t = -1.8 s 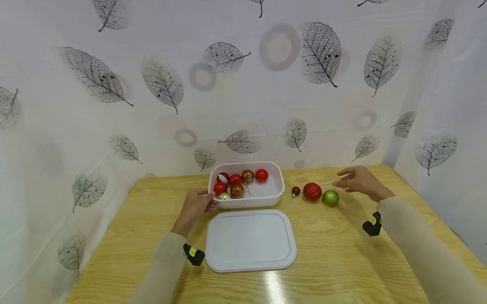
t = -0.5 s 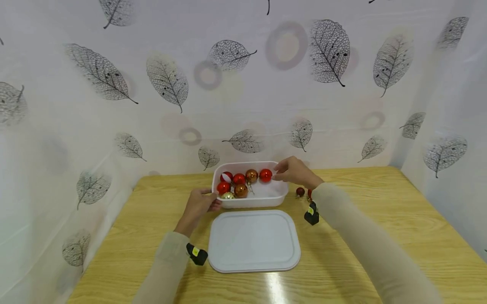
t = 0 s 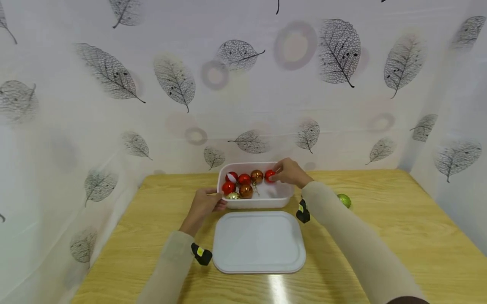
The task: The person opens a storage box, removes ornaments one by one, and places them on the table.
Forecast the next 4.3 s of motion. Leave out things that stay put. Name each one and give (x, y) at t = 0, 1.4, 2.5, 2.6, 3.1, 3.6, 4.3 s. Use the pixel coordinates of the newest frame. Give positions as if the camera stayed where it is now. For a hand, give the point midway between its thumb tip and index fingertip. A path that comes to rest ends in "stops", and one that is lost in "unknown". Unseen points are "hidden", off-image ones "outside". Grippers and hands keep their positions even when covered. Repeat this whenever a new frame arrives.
shiny red ball ornament: (270, 176) (269, 178) (260, 184) (260, 184) (261, 183) (267, 178) (289, 168)
right hand: (271, 176) (270, 176) (261, 187) (261, 187) (261, 187) (266, 180) (289, 168)

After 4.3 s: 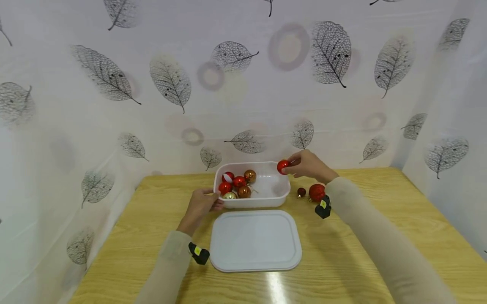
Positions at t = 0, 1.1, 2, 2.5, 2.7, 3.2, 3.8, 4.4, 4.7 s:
shiny red ball ornament: (284, 167) (339, 175) (353, 196) (352, 197) (350, 195) (342, 187) stops
right hand: (284, 167) (341, 174) (355, 196) (355, 197) (355, 196) (356, 195) (354, 187) (330, 171) (312, 169)

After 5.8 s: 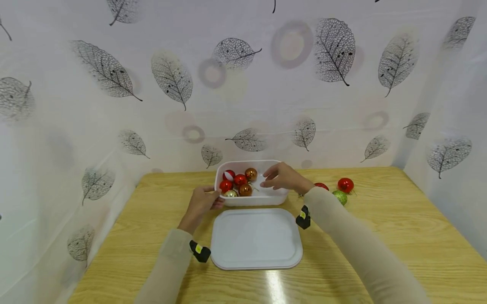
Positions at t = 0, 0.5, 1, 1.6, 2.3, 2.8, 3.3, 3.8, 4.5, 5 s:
copper ball ornament: (245, 190) (245, 190) (244, 190) (243, 191) (247, 188) (255, 182) (269, 175) (283, 173) (302, 181) (308, 194)
right hand: (262, 182) (252, 187) (245, 190) (244, 189) (246, 188) (254, 183) (269, 175) (283, 174) (303, 182) (310, 194)

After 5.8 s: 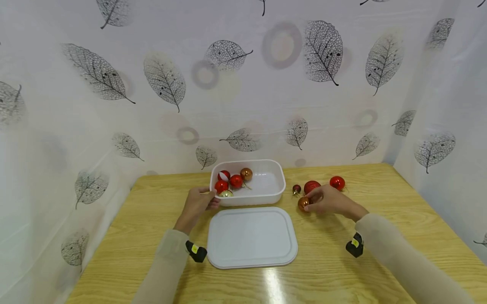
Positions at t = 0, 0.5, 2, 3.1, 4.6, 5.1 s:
right hand: (305, 206) (306, 207) (280, 180) (237, 192) (226, 197) (228, 194)

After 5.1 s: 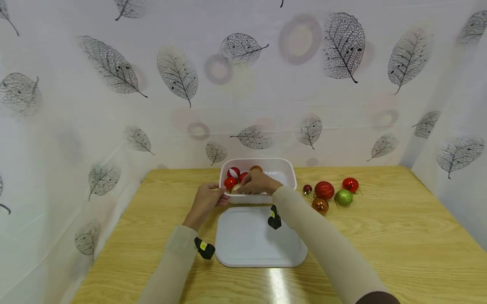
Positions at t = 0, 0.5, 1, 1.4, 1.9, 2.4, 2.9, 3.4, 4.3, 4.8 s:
pale gold ball ornament: (237, 189) (246, 181) (261, 172) (278, 169) (297, 173) (319, 181) (335, 196) (340, 205) (338, 214) (339, 215)
right hand: (238, 192) (246, 182) (262, 171) (279, 167) (298, 172) (320, 180) (335, 195) (340, 204) (340, 212) (343, 209)

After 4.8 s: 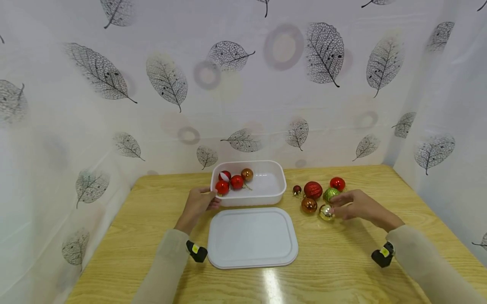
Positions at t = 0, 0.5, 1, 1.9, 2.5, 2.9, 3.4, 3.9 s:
right hand: (330, 207) (328, 193) (301, 183) (254, 184) (242, 184) (239, 184) (236, 183) (233, 185)

